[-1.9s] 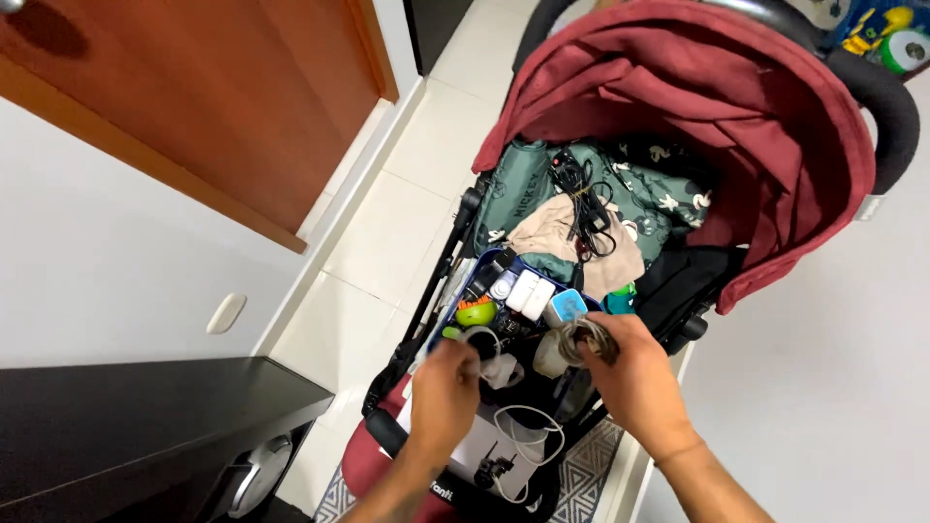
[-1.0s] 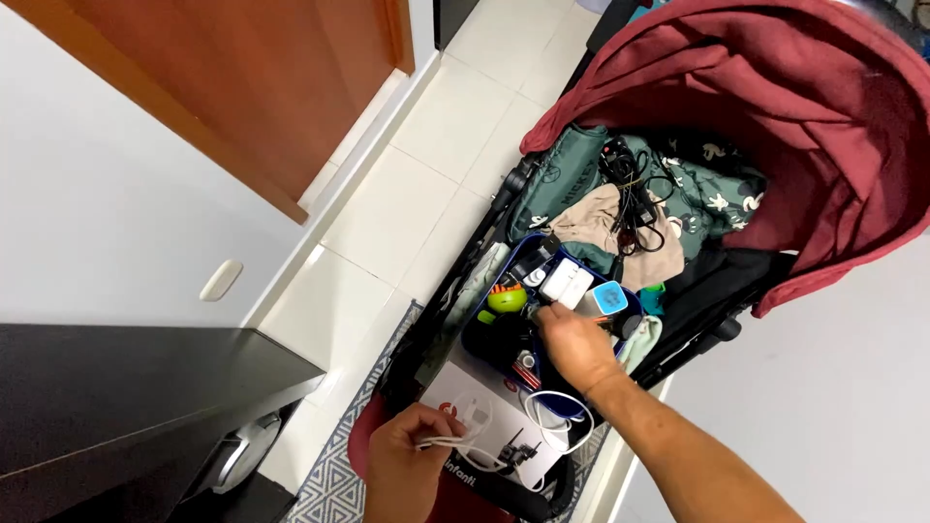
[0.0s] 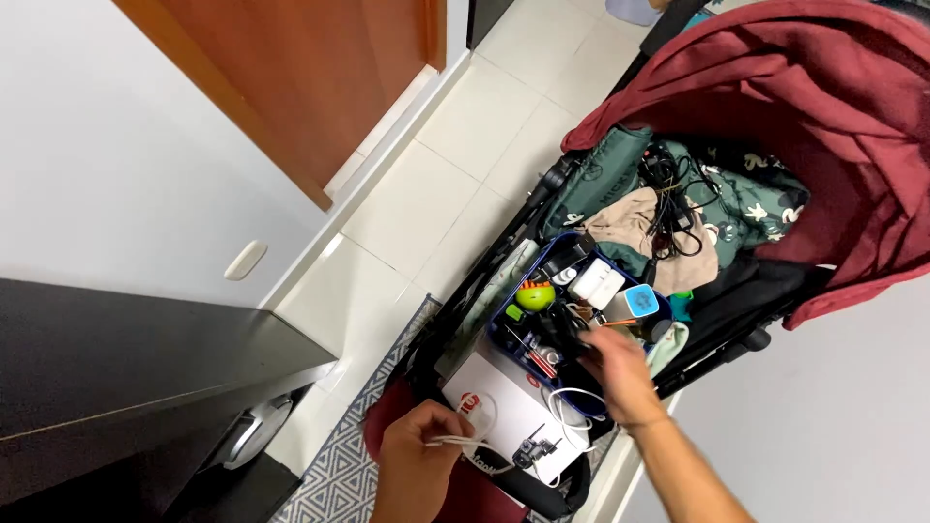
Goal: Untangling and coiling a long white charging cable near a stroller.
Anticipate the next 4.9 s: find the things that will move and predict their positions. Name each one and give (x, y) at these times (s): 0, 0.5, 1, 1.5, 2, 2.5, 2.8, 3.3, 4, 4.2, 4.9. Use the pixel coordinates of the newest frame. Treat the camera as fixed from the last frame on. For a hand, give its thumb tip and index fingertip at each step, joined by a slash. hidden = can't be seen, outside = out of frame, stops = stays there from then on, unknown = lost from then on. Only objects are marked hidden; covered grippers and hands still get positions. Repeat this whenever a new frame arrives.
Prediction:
white charging cable with plug adapter: (471, 436) (475, 437) (473, 426) (473, 418) (494, 405) (500, 398) (502, 400) (503, 403) (489, 391) (490, 390) (425, 468)
white USB cable: (577, 418) (577, 418) (577, 418) (577, 418) (577, 418) (577, 418) (577, 418) (577, 418) (577, 418) (589, 438) (580, 392)
black cable bundle: (564, 333) (511, 335) (504, 345) (504, 345) hidden hidden hidden hidden hidden hidden hidden
small red tool: (541, 363) (541, 363) (539, 369) (537, 374) (535, 380) (530, 377) (555, 382) (549, 374) (542, 364) (542, 364) hidden
left hand: (461, 436)/(457, 438) (472, 438)/(466, 440) (456, 420)/(465, 418) (511, 356)/(485, 350) (501, 362)/(480, 355) (514, 362)/(479, 352) (509, 360)/(478, 343) (512, 363)/(483, 348) (486, 353)/(489, 325) (486, 353)/(491, 328) (423, 372)/(435, 390)
right hand: (591, 335)/(583, 338) (513, 331)/(524, 341) (524, 339)/(526, 354) (542, 380)/(540, 371) (542, 393)/(559, 399) (516, 377)/(523, 378) (549, 390)/(563, 392) (526, 352)/(537, 364) (636, 403)/(650, 399) (606, 437)/(612, 431) (657, 371)/(627, 364)

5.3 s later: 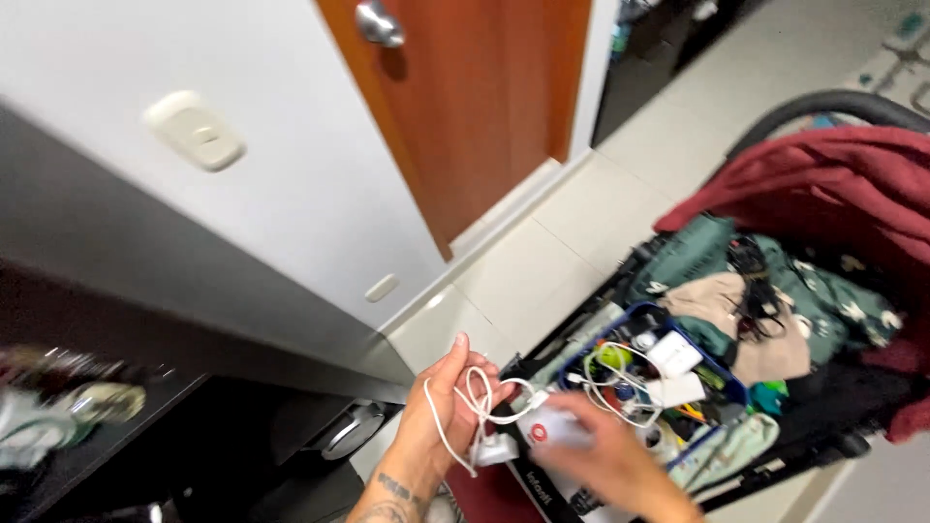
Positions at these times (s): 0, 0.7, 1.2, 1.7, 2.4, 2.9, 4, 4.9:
white charging cable with plug adapter: (477, 410) (159, 485) outside (70, 495) outside (148, 506) (236, 481) outside
left hand: (455, 337)/(481, 363) outside outside outside outside outside (166, 461)/(181, 489) (293, 510)/outside
right hand: (546, 446)/(543, 401) (246, 511)/(249, 514) outside outside (263, 391)/(277, 390) (309, 379)/(313, 388) outside outside/(561, 517)

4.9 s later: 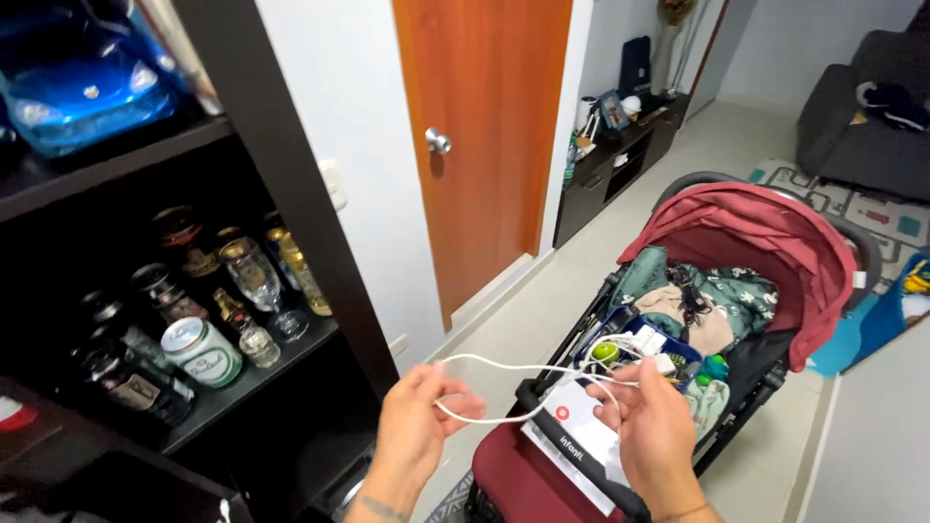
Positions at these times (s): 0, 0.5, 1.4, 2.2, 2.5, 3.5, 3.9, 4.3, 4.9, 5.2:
white charging cable with plug adapter: (523, 389) (494, 394) (540, 421) (498, 415) (508, 434) (494, 441) (483, 400) (459, 471) (568, 443) (620, 457)
left hand: (442, 366)/(453, 379) (420, 362)/(412, 374) (563, 473)/(554, 476) (502, 403)/(545, 371) (502, 470)/(541, 469) (487, 480)/(541, 462) (480, 427)/(516, 389) (471, 499)/(490, 511) (563, 437)/(565, 436) (609, 462)/(613, 459)
right hand: (644, 361)/(609, 369) (621, 401)/(614, 405) (565, 368)/(550, 365) (520, 443)/(510, 422) (537, 406)/(529, 410) (527, 412)/(521, 413) (499, 445)/(498, 439) (486, 445)/(483, 446) (583, 397)/(603, 411) (652, 435)/(652, 412)

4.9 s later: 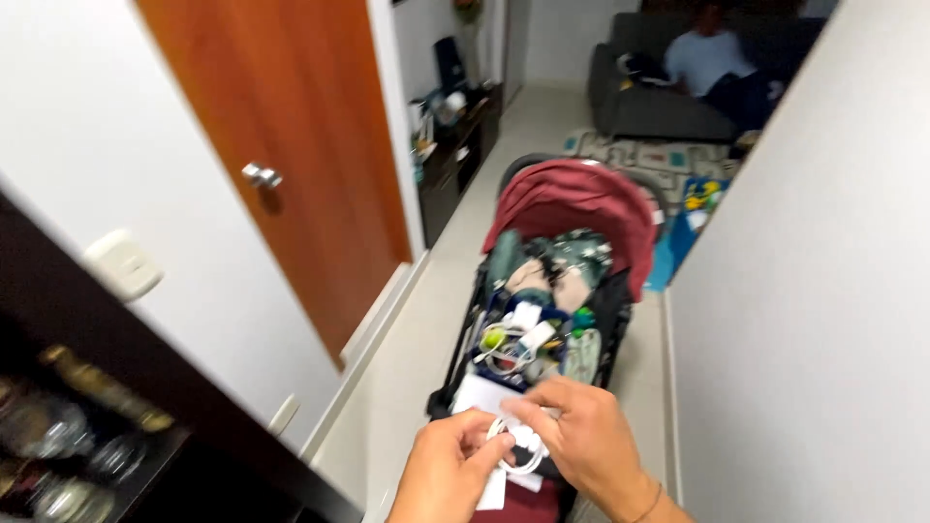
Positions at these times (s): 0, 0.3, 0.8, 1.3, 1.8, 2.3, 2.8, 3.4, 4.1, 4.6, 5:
white charging cable with plug adapter: (514, 446) (564, 444) outside outside outside outside outside outside outside outside outside
left hand: (508, 441)/(509, 439) (554, 448)/(556, 443) outside/(659, 500) outside outside outside outside unknown
right hand: (515, 400)/(535, 404) (585, 416)/(581, 397) outside/(640, 513) outside outside outside unknown

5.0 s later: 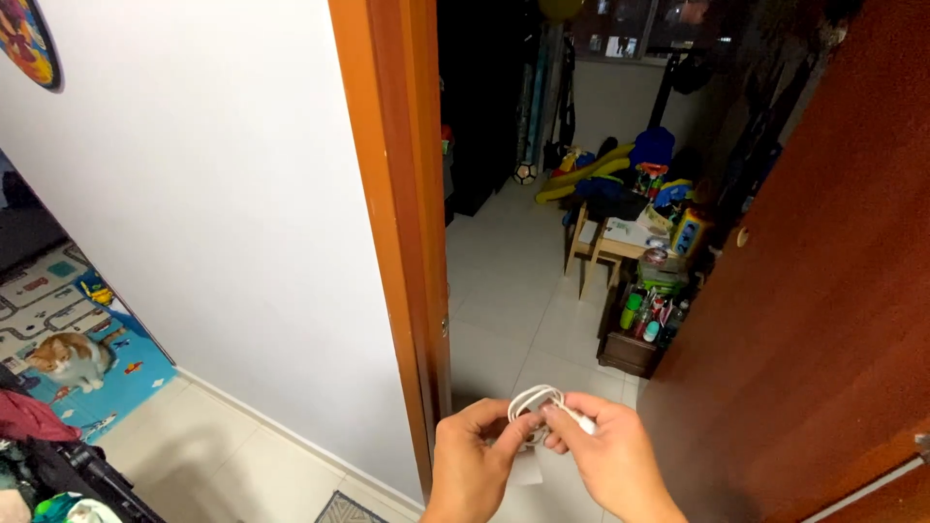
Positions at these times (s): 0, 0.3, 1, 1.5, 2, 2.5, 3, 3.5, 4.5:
white charging cable with plug adapter: (538, 414) (525, 412) (528, 427) (530, 420) (525, 428) (531, 412) (487, 465) outside (76, 518)
left hand: (531, 419)/(529, 415) (514, 410)/(515, 412) (529, 407)/(534, 408) (520, 401)/(520, 389) (515, 407)/(515, 395) (510, 406)/(507, 385) (473, 445)/(477, 429) outside/(265, 510) outside
right hand: (547, 410)/(542, 411) (548, 417)/(547, 403) (578, 409)/(574, 394) (558, 420)/(544, 409) (554, 425)/(538, 416) (531, 429)/(524, 409) (486, 458)/(476, 474) (331, 500)/(335, 512) (78, 514)/(89, 510)

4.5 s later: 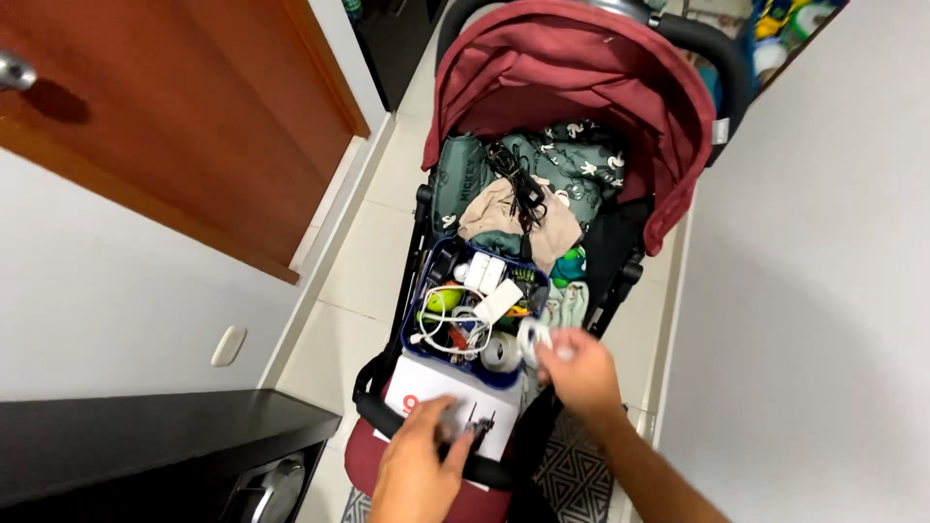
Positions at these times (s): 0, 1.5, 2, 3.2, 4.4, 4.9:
white charging cable with plug adapter: (535, 344) (510, 283) stops
white USB cable: (452, 323) (399, 296) (470, 417) outside outside outside
left hand: (467, 437)/(452, 392) (393, 332)/(393, 331) (436, 437)/(448, 437) outside outside outside
right hand: (538, 347)/(542, 342) (485, 318)/(490, 300) (523, 397)/(507, 398) outside outside outside

